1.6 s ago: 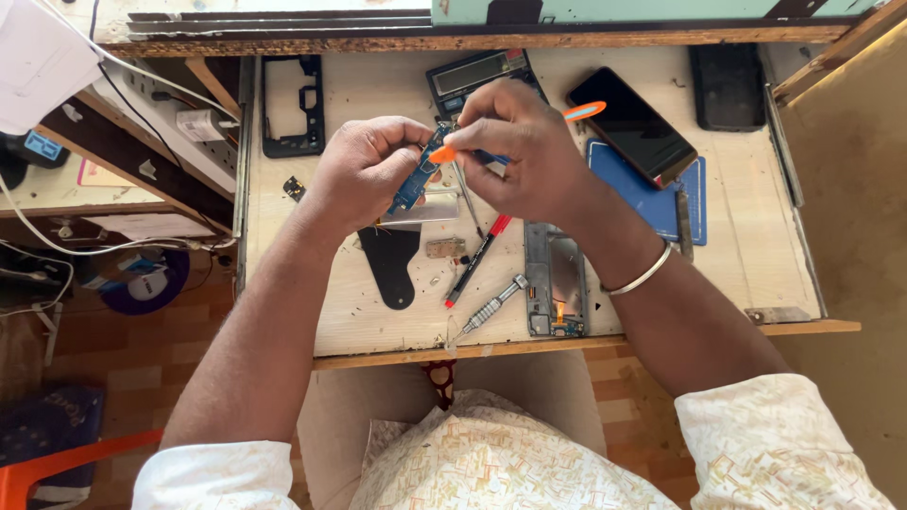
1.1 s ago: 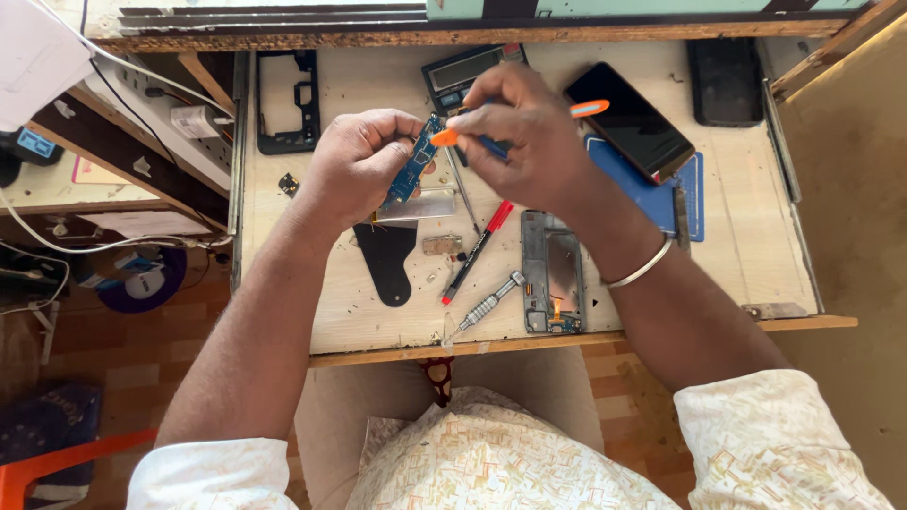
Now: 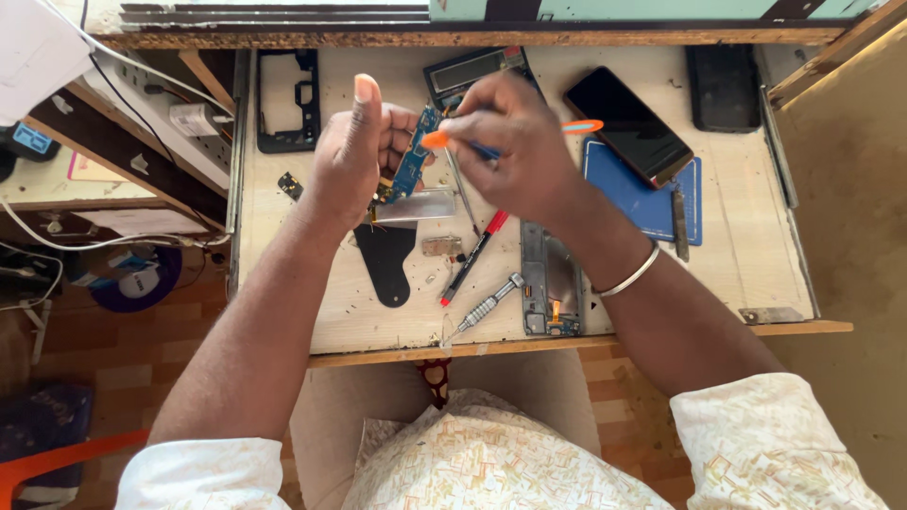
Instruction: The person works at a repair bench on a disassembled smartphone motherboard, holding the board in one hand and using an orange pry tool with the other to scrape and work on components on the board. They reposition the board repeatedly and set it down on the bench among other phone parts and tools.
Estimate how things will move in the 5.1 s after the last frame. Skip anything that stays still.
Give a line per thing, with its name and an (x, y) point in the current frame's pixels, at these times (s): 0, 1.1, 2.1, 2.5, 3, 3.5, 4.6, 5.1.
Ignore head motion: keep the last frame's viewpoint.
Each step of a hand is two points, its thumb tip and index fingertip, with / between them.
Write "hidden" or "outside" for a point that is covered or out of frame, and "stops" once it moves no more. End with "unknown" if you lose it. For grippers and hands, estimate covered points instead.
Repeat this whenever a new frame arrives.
blue phone circuit board: (414, 156) (416, 163) (408, 188) (407, 190) (423, 177) (415, 201) (423, 168) (433, 158)
orange brush-like tool: (437, 140) (443, 140) (423, 168) (423, 169) (448, 141) (552, 97) (434, 160) (450, 136)
left hand: (364, 49)/(445, 110) (394, 66)/(446, 120) (395, 61)/(456, 127) (407, 77)/(449, 136) (414, 85)/(448, 141) (461, 145)/(446, 153) (447, 171)/(446, 152) (449, 169)/(446, 149)
right hand: (439, 150)/(427, 132) (442, 148)/(430, 132) (444, 154)/(416, 151) (444, 157)/(417, 153) (452, 130)/(428, 124) (452, 147)/(435, 141) (458, 144)/(434, 137) (459, 130)/(435, 120)

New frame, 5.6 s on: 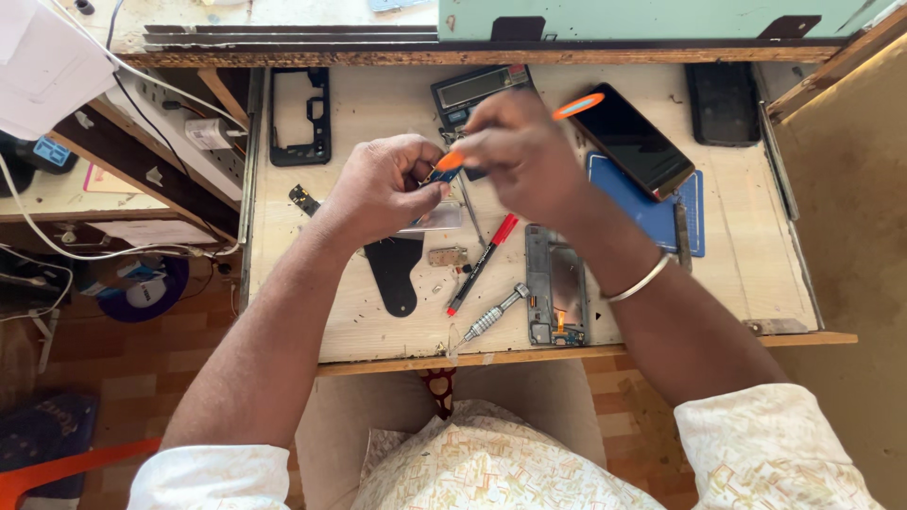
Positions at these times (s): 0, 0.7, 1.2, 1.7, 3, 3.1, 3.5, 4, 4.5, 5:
blue phone circuit board: (441, 176) (440, 174) (433, 183) (415, 151) (415, 154) (416, 154) (414, 155) (418, 150) stops
orange brush-like tool: (451, 160) (456, 157) (442, 172) (459, 127) (441, 170) (445, 156) (426, 192) (439, 165) (431, 178) (448, 159)
left hand: (454, 184)/(452, 165) (455, 183)/(453, 166) (455, 184)/(456, 166) (421, 137)/(415, 109) (419, 128)/(422, 123) (420, 129)/(422, 121) (421, 133)/(425, 125) (423, 128)/(421, 121) (415, 118)/(413, 110) (416, 118)/(415, 109)
right hand: (460, 151)/(442, 143) (470, 146)/(444, 142) (465, 159)/(442, 155) (472, 125)/(464, 111) (445, 174)/(444, 160) (450, 163)/(448, 148) (436, 198)/(432, 183) (447, 176)/(431, 153) (455, 167)/(425, 154) (449, 152)/(419, 146)

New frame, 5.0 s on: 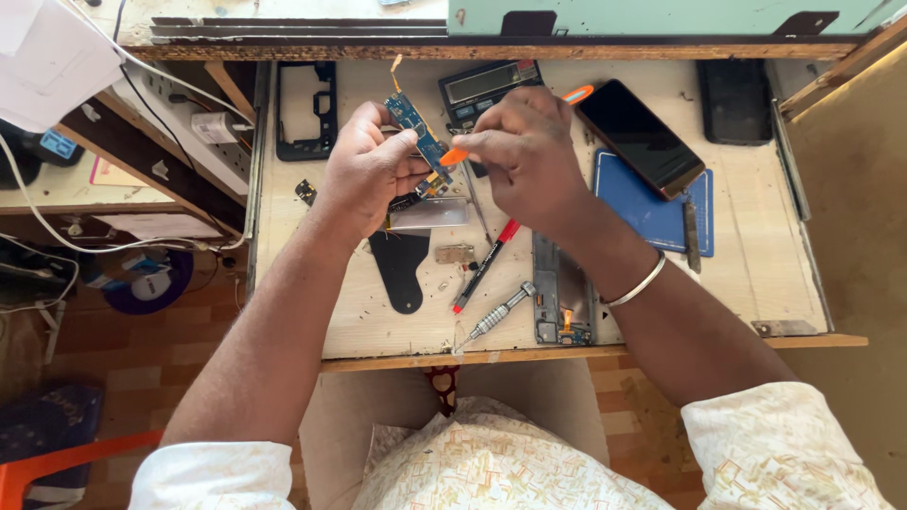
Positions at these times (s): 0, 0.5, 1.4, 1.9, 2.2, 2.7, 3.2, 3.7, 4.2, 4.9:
blue phone circuit board: (421, 140) (430, 130) (441, 164) (449, 173) (440, 184) (433, 198) (433, 191) (423, 213) (433, 198) (430, 207)
orange brush-like tool: (455, 156) (439, 176) (455, 147) (452, 144) (455, 146) (451, 169) (464, 159) (436, 193) (462, 163) (449, 180)
left hand: (423, 114)/(422, 105) (433, 115)/(443, 96) (465, 172)/(467, 132) (469, 182)/(470, 161) (464, 174)/(469, 164) (423, 117)/(472, 173) (374, 82)/(479, 168) (383, 83)/(483, 169) stops
right hand: (455, 148)/(426, 142) (466, 155)/(436, 154) (477, 140)/(450, 132) (479, 135)/(452, 122) (483, 135)/(454, 123) (482, 147)/(452, 148) (476, 144)/(451, 145) (462, 166)/(440, 170) (466, 151)/(449, 156) (453, 158)/(437, 162)

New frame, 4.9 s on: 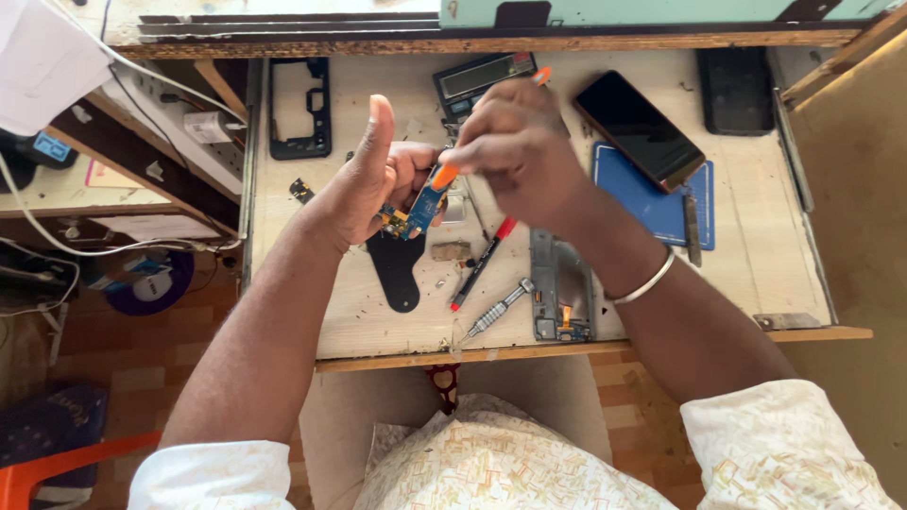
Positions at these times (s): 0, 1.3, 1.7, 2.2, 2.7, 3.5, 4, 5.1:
blue phone circuit board: (427, 204) (427, 198) (427, 198) (417, 214) (427, 187) (402, 135) (394, 129) (409, 126)
orange brush-like tool: (445, 176) (451, 172) (453, 173) (427, 202) (458, 155) (427, 181) (415, 185) (440, 163)
left hand: (378, 83)/(482, 164) (379, 80)/(482, 158) (380, 78)/(483, 156) (375, 76)/(480, 157) (363, 65)/(481, 145) (325, 51)/(441, 101) (308, 48)/(430, 103) (435, 107)/(448, 109)
right hand: (449, 154)/(433, 158) (458, 159)/(435, 162) (457, 160)/(441, 165) (447, 169)/(427, 174) (455, 142)/(433, 144) (442, 168)/(419, 170) (441, 171)/(416, 169) (457, 150)/(427, 147)

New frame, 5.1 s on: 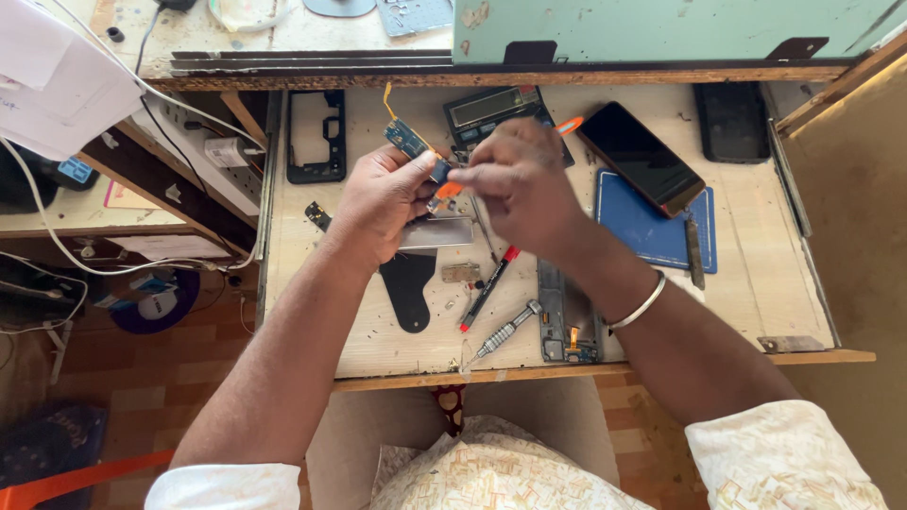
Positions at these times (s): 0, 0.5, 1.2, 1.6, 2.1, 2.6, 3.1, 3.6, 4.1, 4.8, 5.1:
orange brush-like tool: (449, 188) (461, 181) (465, 173) (463, 175) (442, 202) (460, 180) (464, 176) (440, 206) (444, 199) (445, 202) (459, 183)

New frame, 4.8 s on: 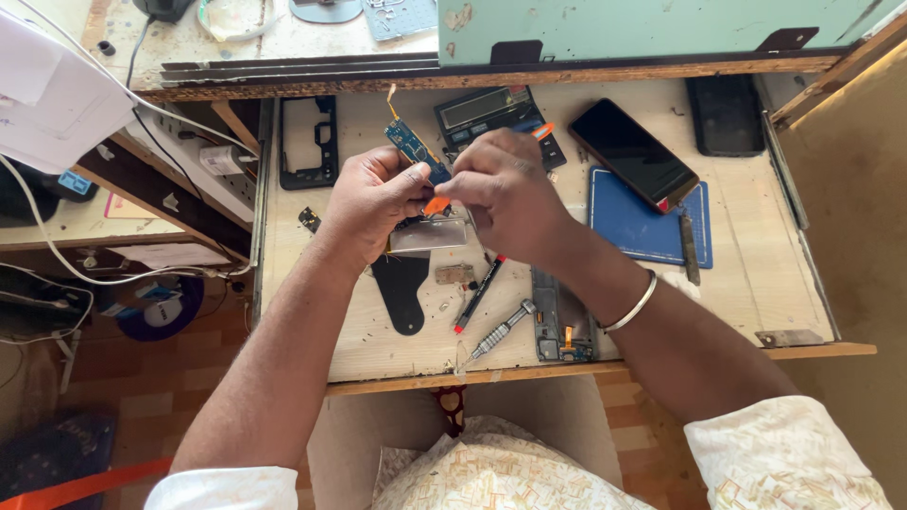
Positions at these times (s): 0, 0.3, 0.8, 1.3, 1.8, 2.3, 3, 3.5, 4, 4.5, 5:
blue phone circuit board: (419, 156) (421, 156) (418, 155) (419, 154) (421, 156) (423, 156) (423, 157) (421, 156) (440, 164) (449, 189) (443, 191)
orange brush-like tool: (438, 204) (451, 184) (434, 206) (444, 190) (465, 171) (453, 186) (459, 177) (436, 206) (456, 177) (447, 175) (454, 158)
left hand: (444, 145)/(447, 153) (442, 144)/(448, 153) (442, 143)/(448, 152) (443, 144)/(450, 154) (439, 144)/(447, 151) (446, 145)/(453, 153) (443, 148)/(449, 157) (446, 144)/(451, 156) (465, 192)/(469, 171) (465, 202)/(475, 182) (459, 192)/(477, 188)
right hand: (455, 182)/(433, 184) (459, 170)/(438, 173) (451, 185)/(429, 185) (458, 175)/(435, 174) (471, 160)/(451, 156) (467, 174)/(438, 173) (467, 166)/(436, 162) (464, 180)/(432, 182) (462, 168)/(432, 160) (470, 156)/(437, 149) (480, 146)/(447, 127)

